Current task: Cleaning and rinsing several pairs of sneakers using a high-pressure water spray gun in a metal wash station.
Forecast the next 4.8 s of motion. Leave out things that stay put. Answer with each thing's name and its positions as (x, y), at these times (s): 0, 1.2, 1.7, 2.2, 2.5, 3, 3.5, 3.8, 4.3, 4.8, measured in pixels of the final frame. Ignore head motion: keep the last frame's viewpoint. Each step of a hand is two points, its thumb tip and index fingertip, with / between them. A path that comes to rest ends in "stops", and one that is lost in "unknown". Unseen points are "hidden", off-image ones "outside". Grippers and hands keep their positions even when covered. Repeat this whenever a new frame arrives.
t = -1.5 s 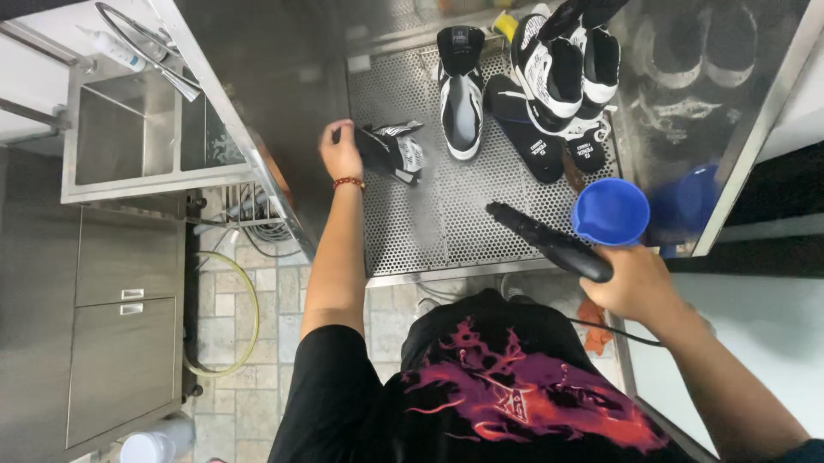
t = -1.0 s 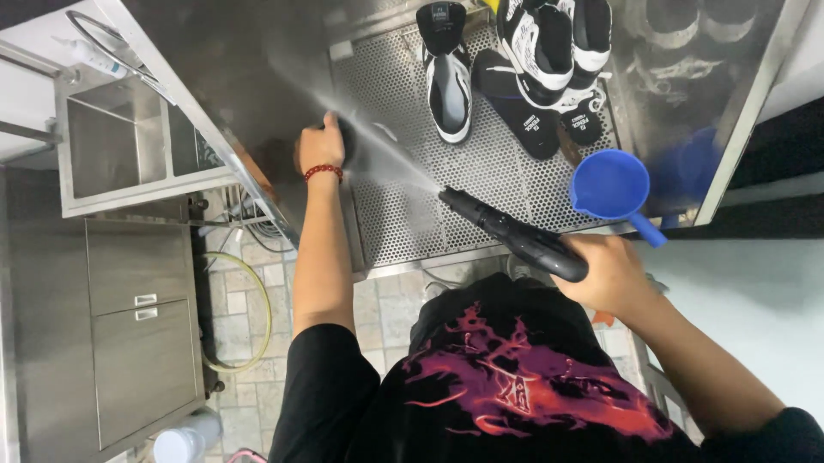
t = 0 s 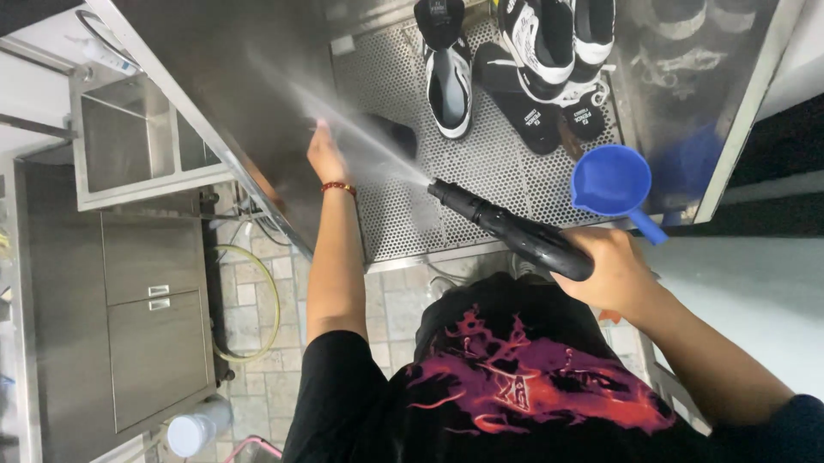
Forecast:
black and white sneaker: (371, 144) (405, 185) (400, 197) (392, 175) (395, 173) (393, 173) (396, 173) (392, 176) (392, 173) (397, 170)
black water spray gun: (519, 234) (588, 252) (530, 249) (472, 239) (457, 232) (462, 233) (458, 224) (466, 219) (481, 210) (537, 228)
left hand: (320, 123)/(337, 136) (416, 215)/(388, 175) (378, 219)/(350, 210) (327, 187)/(330, 178) (328, 188)/(339, 179) (329, 188)/(342, 184) (333, 190)/(343, 183) (348, 191)/(341, 184) (348, 185)/(339, 185) (392, 163)/(385, 202)
right hand: (554, 265)/(554, 242) (630, 276)/(630, 248) (568, 285)/(565, 272) (505, 260)/(507, 250) (499, 246)/(503, 237) (510, 247)/(514, 236) (503, 237)/(506, 228) (510, 235)/(511, 226) (519, 236)/(524, 226) (564, 271)/(570, 248)

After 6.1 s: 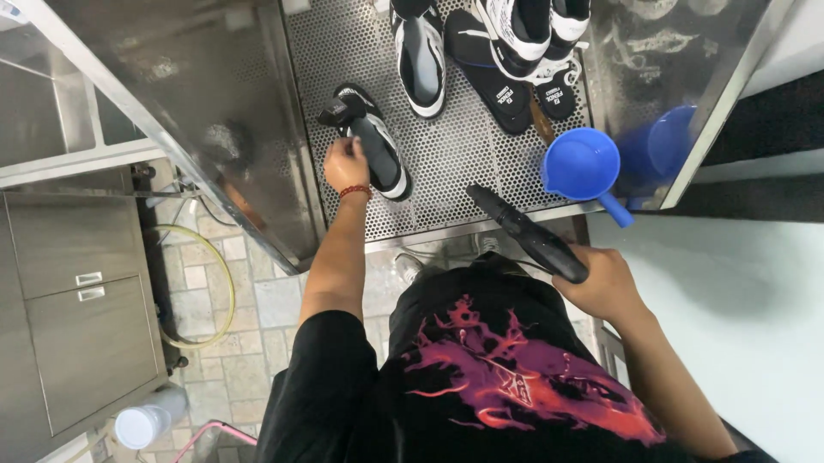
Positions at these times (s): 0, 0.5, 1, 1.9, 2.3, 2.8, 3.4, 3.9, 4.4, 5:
black and white sneaker: (373, 141) (372, 139) (383, 137) (336, 75) (332, 47) (320, 97) (310, 118) (316, 120) (314, 123) (314, 129)
black water spray gun: (532, 235) (524, 227) (513, 235) (506, 227) (445, 193) (396, 172) (428, 186) (452, 189) (447, 186) (420, 178)
left hand: (355, 138)/(349, 138) (343, 157)/(344, 157) (376, 154)/(358, 145) (346, 116)/(321, 74) (339, 87)/(315, 35) (335, 115)/(301, 91) (331, 131)/(296, 115) (344, 139)/(300, 120) (344, 146)/(297, 122) (340, 145)/(294, 127)
right hand: (558, 278)/(561, 256) (535, 271)/(539, 256) (517, 277)/(522, 259) (528, 265)/(543, 261) (473, 225)/(480, 213) (430, 202)/(432, 196) (455, 215)/(456, 206) (476, 218)/(479, 208) (473, 216)/(482, 211) (447, 206)/(453, 198)

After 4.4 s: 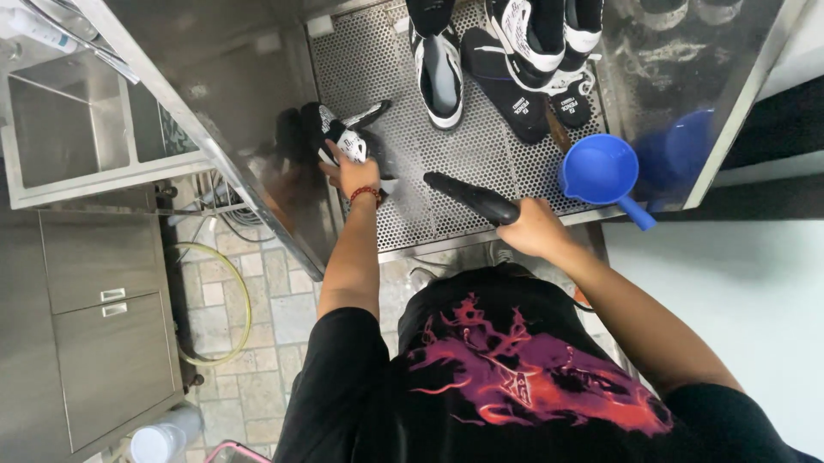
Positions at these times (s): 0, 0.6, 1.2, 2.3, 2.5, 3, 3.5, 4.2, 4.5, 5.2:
black and white sneaker: (342, 141) (342, 147) (344, 148) (349, 151) (349, 153) (349, 152) (351, 152) (354, 154) (355, 160) (360, 162)
black water spray gun: (476, 199) (450, 192) (426, 183) (404, 169) (403, 167) (398, 172) (405, 181) (406, 180) (398, 176) (387, 168)
left hand: (369, 163)/(325, 141) (367, 162)/(323, 145) (368, 162)/(323, 145) (372, 169)/(326, 149) (372, 168)/(326, 147) (374, 166)/(327, 147) (378, 173)/(328, 149) (381, 182)/(331, 149) (374, 188)/(329, 155) (371, 192)/(330, 160)
right hand: (503, 227)/(511, 223) (478, 218)/(483, 211) (455, 206)/(460, 200) (433, 187)/(436, 185) (430, 185)/(432, 179) (424, 188)/(428, 184) (432, 198)/(434, 193) (432, 199)/(432, 195) (422, 194)/(423, 190) (405, 185)/(409, 181)

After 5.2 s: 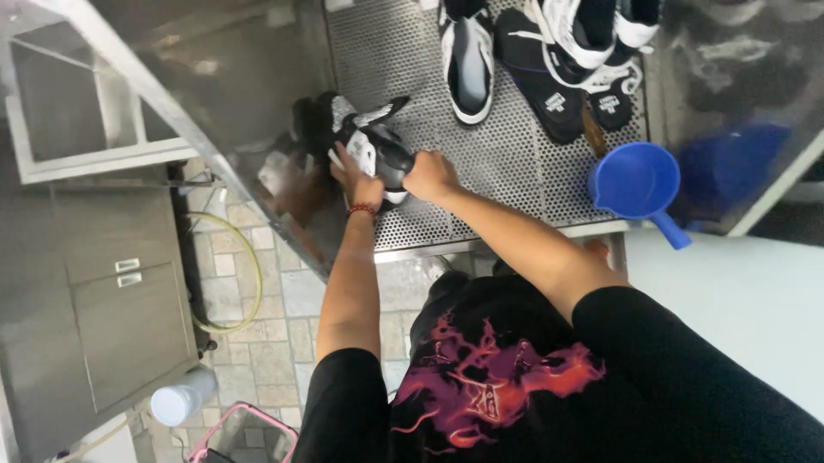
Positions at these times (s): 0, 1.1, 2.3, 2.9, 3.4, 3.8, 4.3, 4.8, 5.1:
black and white sneaker: (366, 147) (377, 145) (370, 140) (370, 139) (364, 117) (367, 109) (372, 128) (375, 80) (375, 117)
black water spray gun: (393, 157) (415, 164) (399, 139) (402, 137) (419, 130) (425, 129) (439, 149) (472, 180) (454, 186)
left hand: (377, 177)/(334, 143) (386, 173)/(344, 138) (388, 168)/(339, 134) (388, 167)/(339, 132) (380, 159)/(346, 113) (380, 154)/(347, 110) (378, 158)/(349, 127) (371, 140)/(371, 86) (355, 142)/(351, 106)
right hand: (410, 177)/(415, 171) (441, 185)/(440, 180) (421, 160)/(426, 153) (424, 160)/(431, 152) (432, 153)/(443, 149) (440, 152)/(446, 145) (463, 184)/(466, 171) (494, 212)/(500, 205) (478, 218)/(481, 210)

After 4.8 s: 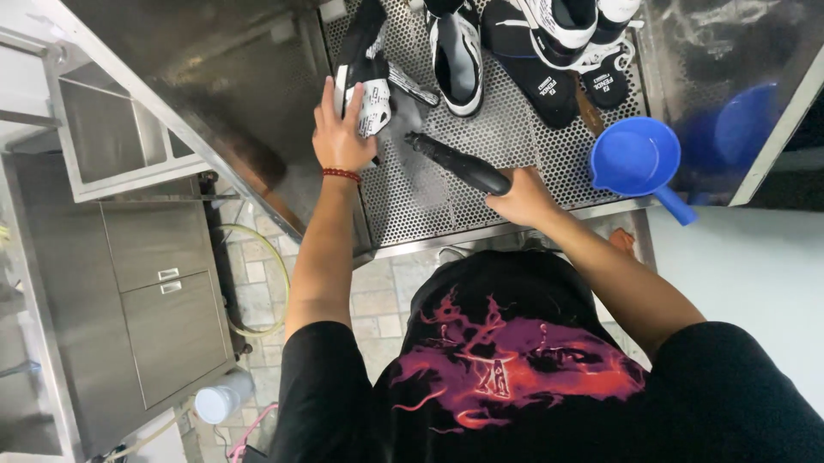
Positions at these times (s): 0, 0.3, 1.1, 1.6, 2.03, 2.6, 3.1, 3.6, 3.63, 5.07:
black and white sneaker: (366, 77) (373, 116) (399, 141) (401, 142) (401, 142) (401, 134) stops
black water spray gun: (465, 166) (446, 171) (416, 187) (416, 189) (416, 195) (415, 186) (413, 184) (417, 182) stops
left hand: (367, 135)/(362, 82) (354, 141)/(350, 108) (375, 156)/(380, 149) (380, 149)/(378, 145) (374, 148)/(379, 136) (375, 143)/(379, 135) (378, 141)/(381, 138) (384, 139)/(384, 134) (384, 139)/(384, 135) (387, 150)/(382, 139)
right hand: (488, 196)/(493, 189) (470, 200)/(474, 192) (444, 205)/(444, 195) (443, 203)/(444, 191) (446, 208)/(445, 196) (443, 197)/(443, 189) (441, 196)/(442, 185) (443, 195)/(445, 183) (443, 194)/(445, 182) (440, 189)/(443, 182)

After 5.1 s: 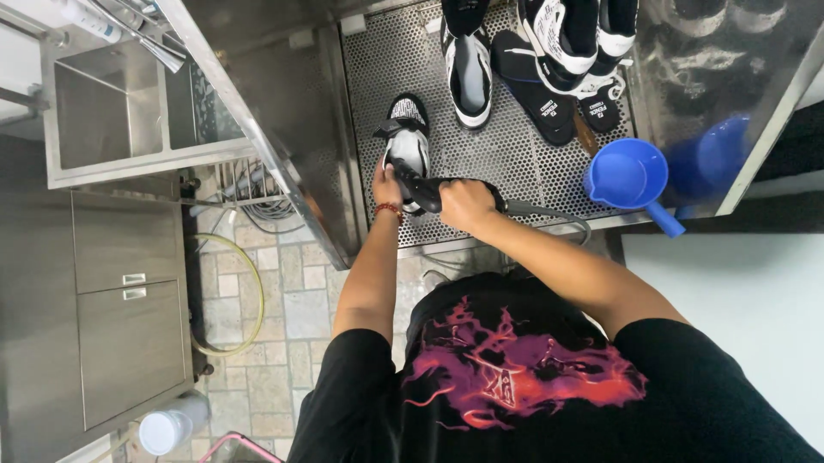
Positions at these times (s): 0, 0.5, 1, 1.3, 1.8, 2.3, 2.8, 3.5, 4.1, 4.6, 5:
black and white sneaker: (408, 149) (403, 149) (402, 153) (404, 156) (408, 156) (405, 158) (406, 160) (397, 162) stops
black water spray gun: (424, 190) (422, 193) (424, 191) (423, 186) (423, 182) (420, 181) (423, 183) (438, 182) (443, 195) (447, 190) (496, 191)
left hand: (390, 164)/(386, 153) (361, 135)/(367, 143) (386, 163)/(381, 153) (384, 171)/(384, 172) (396, 175)/(385, 157) (400, 175)/(389, 158) (393, 151)/(373, 130) (358, 104)/(366, 107) (353, 102)/(365, 110) (344, 104)/(356, 109) (390, 132)/(378, 116)
right hand: (447, 203)/(449, 196) (448, 207)/(449, 196) (448, 206)/(448, 197) (446, 202)/(446, 193) (441, 195)/(445, 186) (439, 192)/(442, 183) (440, 196)/(447, 189) (468, 209)/(476, 197) (473, 218)/(480, 210) (475, 210)/(484, 206) (514, 229)/(527, 219)

